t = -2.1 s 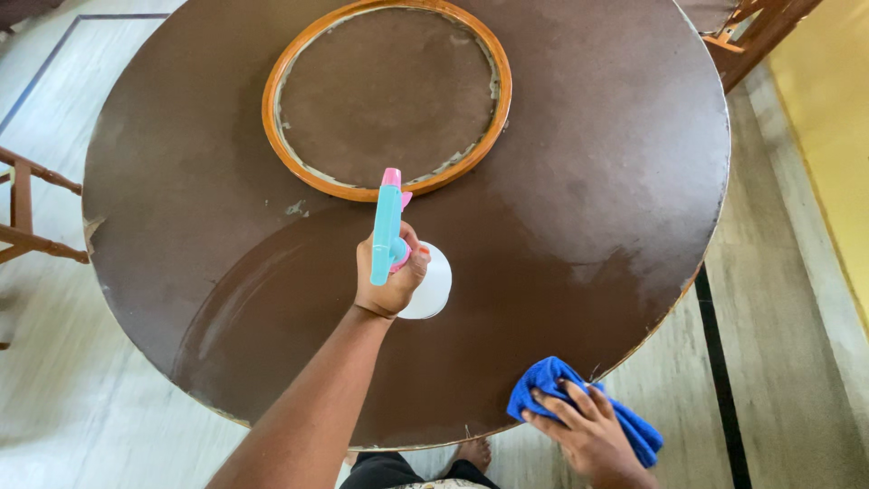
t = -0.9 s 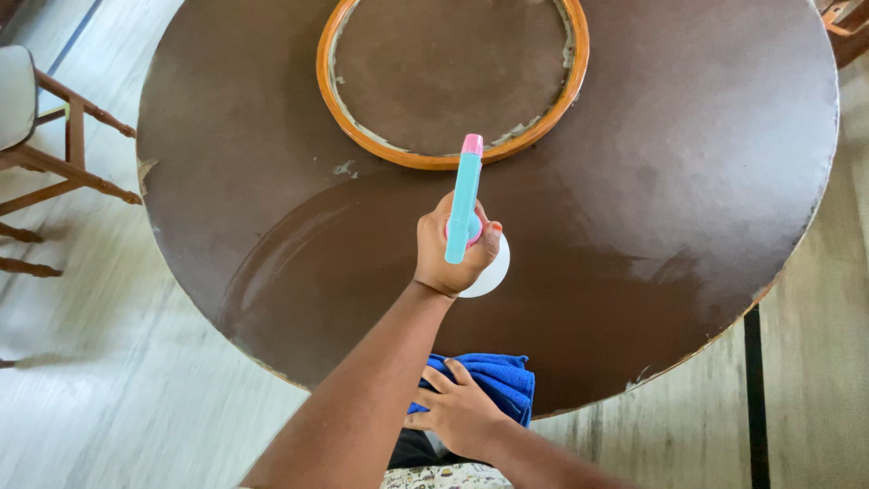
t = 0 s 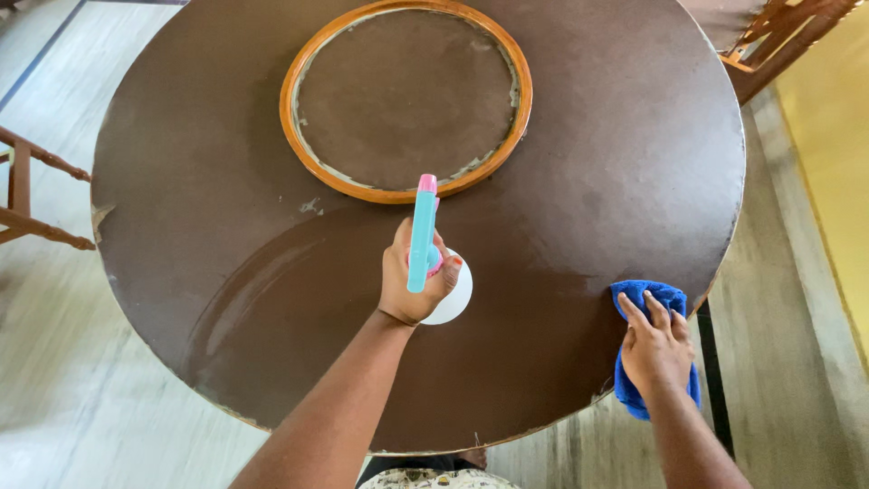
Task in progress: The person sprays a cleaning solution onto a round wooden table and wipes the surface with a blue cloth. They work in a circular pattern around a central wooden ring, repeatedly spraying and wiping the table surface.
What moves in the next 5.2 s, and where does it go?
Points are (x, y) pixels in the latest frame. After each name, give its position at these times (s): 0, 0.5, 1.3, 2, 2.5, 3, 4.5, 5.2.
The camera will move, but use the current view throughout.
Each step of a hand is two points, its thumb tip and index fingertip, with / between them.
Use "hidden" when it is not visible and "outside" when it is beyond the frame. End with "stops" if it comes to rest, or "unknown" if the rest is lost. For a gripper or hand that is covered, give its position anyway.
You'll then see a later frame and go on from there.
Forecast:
white spray bottle with teal and pink head: (434, 264) (450, 270) (403, 336) (380, 354) (415, 352) (412, 337) (402, 343) (407, 359)
blue cloth: (654, 344) (584, 382) (555, 401) (558, 401) (557, 399) (556, 400) (555, 388) (552, 385)
left hand: (464, 261)/(437, 242) (477, 277)/(461, 193) (464, 345)/(476, 326) (444, 372)/(457, 354) (477, 369)/(502, 339) (462, 335)/(479, 309) (455, 339)/(473, 307) (473, 369)/(490, 339)
right hand: (633, 327)/(623, 295) (557, 376)/(542, 336) (522, 402)/(505, 360) (523, 403)/(508, 362) (523, 399)/(508, 359) (523, 401)/(508, 360) (522, 394)/(507, 355) (520, 394)/(506, 355)

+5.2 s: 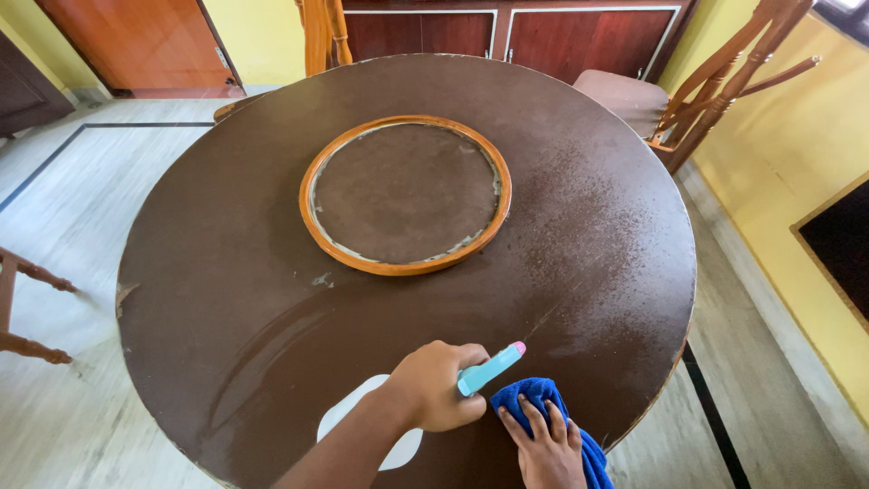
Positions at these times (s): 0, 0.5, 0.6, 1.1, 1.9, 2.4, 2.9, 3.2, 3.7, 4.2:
white spray bottle with teal and pink head: (414, 399) (418, 394) (417, 392) (413, 394) (407, 428) (399, 346) (380, 333) stops
blue cloth: (549, 432) (548, 432) (547, 433) (547, 430) (547, 432) (546, 436) (549, 437) (579, 428) (654, 391) (569, 397)
left hand: (474, 400)/(485, 374) (473, 386)/(480, 359) (471, 383)/(479, 353) (459, 382)/(466, 355) (467, 439)/(481, 418) (418, 327)/(418, 285) (394, 318)/(369, 268) (402, 317)/(367, 268) (408, 321)/(369, 274) (408, 324)/(373, 275)
right hand: (520, 445)/(501, 407) (520, 447)/(501, 409) (519, 447)/(500, 409) (520, 445)/(501, 406) (518, 447)/(499, 408) (518, 451)/(500, 412) (524, 450)/(504, 412) (555, 438)/(532, 406) (632, 379)/(620, 348) (528, 391)/(521, 358)

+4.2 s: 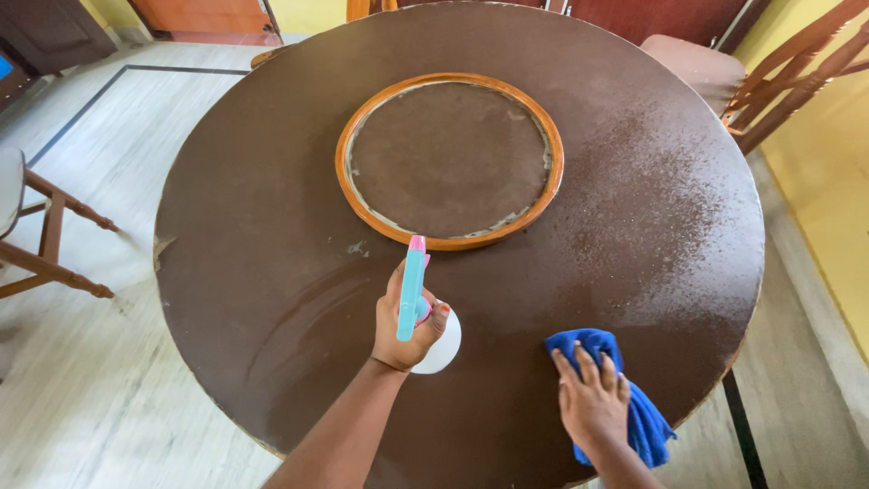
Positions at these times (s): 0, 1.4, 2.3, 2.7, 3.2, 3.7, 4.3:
white spray bottle with teal and pink head: (425, 314) (467, 294) (460, 291) (462, 278) (449, 279) (454, 279) (456, 274)
blue cloth: (607, 394) (599, 386) (727, 290) (735, 246) (732, 236) (703, 275) (613, 339)
left hand: (451, 310)/(415, 253) (498, 287)/(443, 244) (472, 280)/(459, 286) (473, 265)/(455, 273) (457, 259)/(443, 274) (461, 260)/(445, 271) (463, 253)/(448, 266)
right hand: (562, 382)/(558, 348) (571, 401)/(558, 374) (695, 285)/(696, 257) (707, 240)/(705, 215) (702, 224)/(706, 201) (662, 267)/(665, 238) (590, 375)/(563, 339)

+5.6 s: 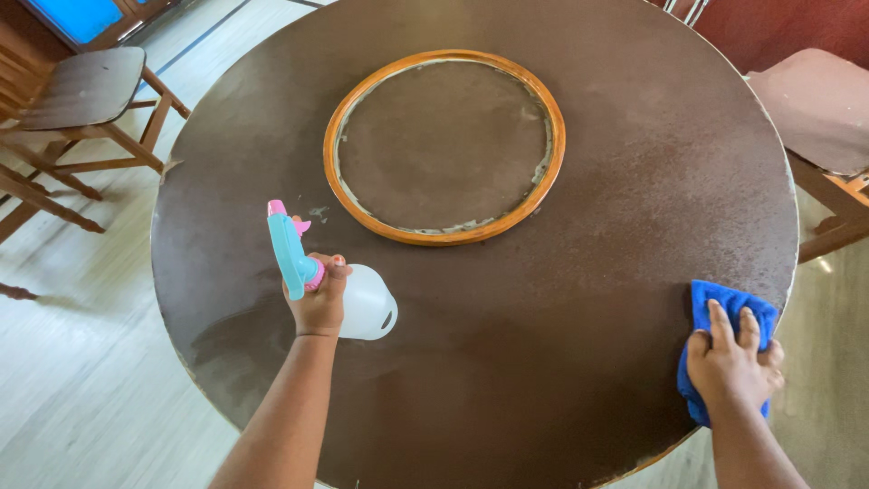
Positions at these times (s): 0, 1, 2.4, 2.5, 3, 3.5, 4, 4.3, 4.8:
white spray bottle with teal and pink head: (333, 281) (337, 267) (334, 258) (333, 254) (332, 239) (327, 234) (315, 234) (275, 238) (262, 240)
blue cloth: (726, 350) (669, 302) (468, 361) (471, 344) (529, 278) (558, 274) (477, 295) (461, 291) (380, 352)
left hand: (344, 259)/(339, 268) (350, 247)/(314, 222) (348, 232)/(305, 205) (347, 228)/(306, 201) (346, 218)/(303, 191) (340, 214)/(305, 183) (328, 216)/(293, 184) (287, 221)/(262, 203) (274, 220)/(255, 213)
right hand: (702, 334)/(716, 303) (627, 274)/(652, 248) (434, 369)/(414, 342) (438, 349)/(421, 321) (498, 270)/(494, 244) (528, 260)/(530, 234) (445, 284)/(446, 254) (426, 286)/(425, 258) (352, 378)/(327, 352)

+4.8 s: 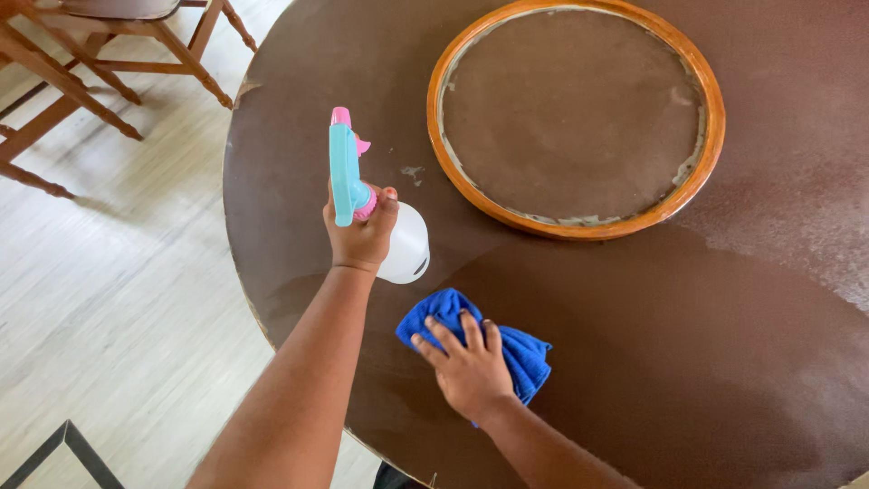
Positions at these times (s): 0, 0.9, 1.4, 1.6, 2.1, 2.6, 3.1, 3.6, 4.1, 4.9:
white spray bottle with teal and pink head: (375, 212) (381, 235) (397, 260) (392, 258) (388, 261) (395, 263) (395, 269) (396, 277) (438, 329) (451, 313)
blue cloth: (474, 348) (568, 395) (694, 369) (669, 366) (495, 398) (460, 466) outside (854, 472) (846, 426) (669, 386)
left hand: (395, 191)/(369, 177) (394, 212)/(382, 211) (412, 235)/(398, 238) (409, 233)/(395, 236) (407, 238)/(385, 234) (414, 248)/(377, 217) (414, 249)/(404, 257) (410, 254)/(401, 258) (455, 310)/(442, 318) (472, 299)/(457, 305)
right hand: (441, 371)/(417, 337) (534, 401)/(512, 369) (651, 355)/(647, 320) (622, 359)/(614, 324) (471, 436)/(434, 408) outside outside/(563, 479) (807, 449)/(809, 416) (812, 391)/(821, 357) (620, 377)/(608, 343)

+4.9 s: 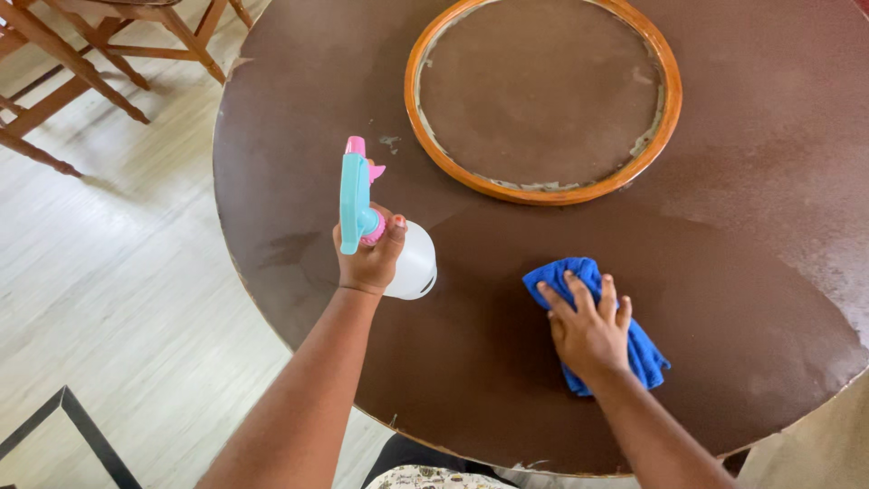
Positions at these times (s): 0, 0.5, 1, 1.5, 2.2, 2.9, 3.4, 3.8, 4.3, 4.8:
white spray bottle with teal and pink head: (384, 232) (381, 209) (379, 199) (374, 203) (323, 201) (260, 181) (291, 193) (353, 214) (412, 240) (491, 258)
blue cloth: (593, 325) (639, 267) (559, 266) (486, 265) (495, 251) (367, 318) (471, 262) (660, 306) (611, 340) (563, 384)
left hand: (403, 218)/(393, 228) (401, 200)/(381, 167) (401, 195)/(376, 149) (400, 197)/(374, 152) (350, 187)/(340, 195) (280, 165)/(275, 180) (314, 176)/(298, 175) (374, 197)/(357, 156) (436, 229)/(395, 173) (519, 263)/(470, 185)
right hand: (552, 317)/(542, 286) (606, 240)/(613, 215) (520, 235)/(540, 212) (446, 257)/(445, 229) (455, 238)/(459, 208) (336, 349)/(304, 322) (439, 260)/(423, 233) (636, 286)/(637, 255) (568, 324)/(570, 294) (529, 382)/(517, 341)

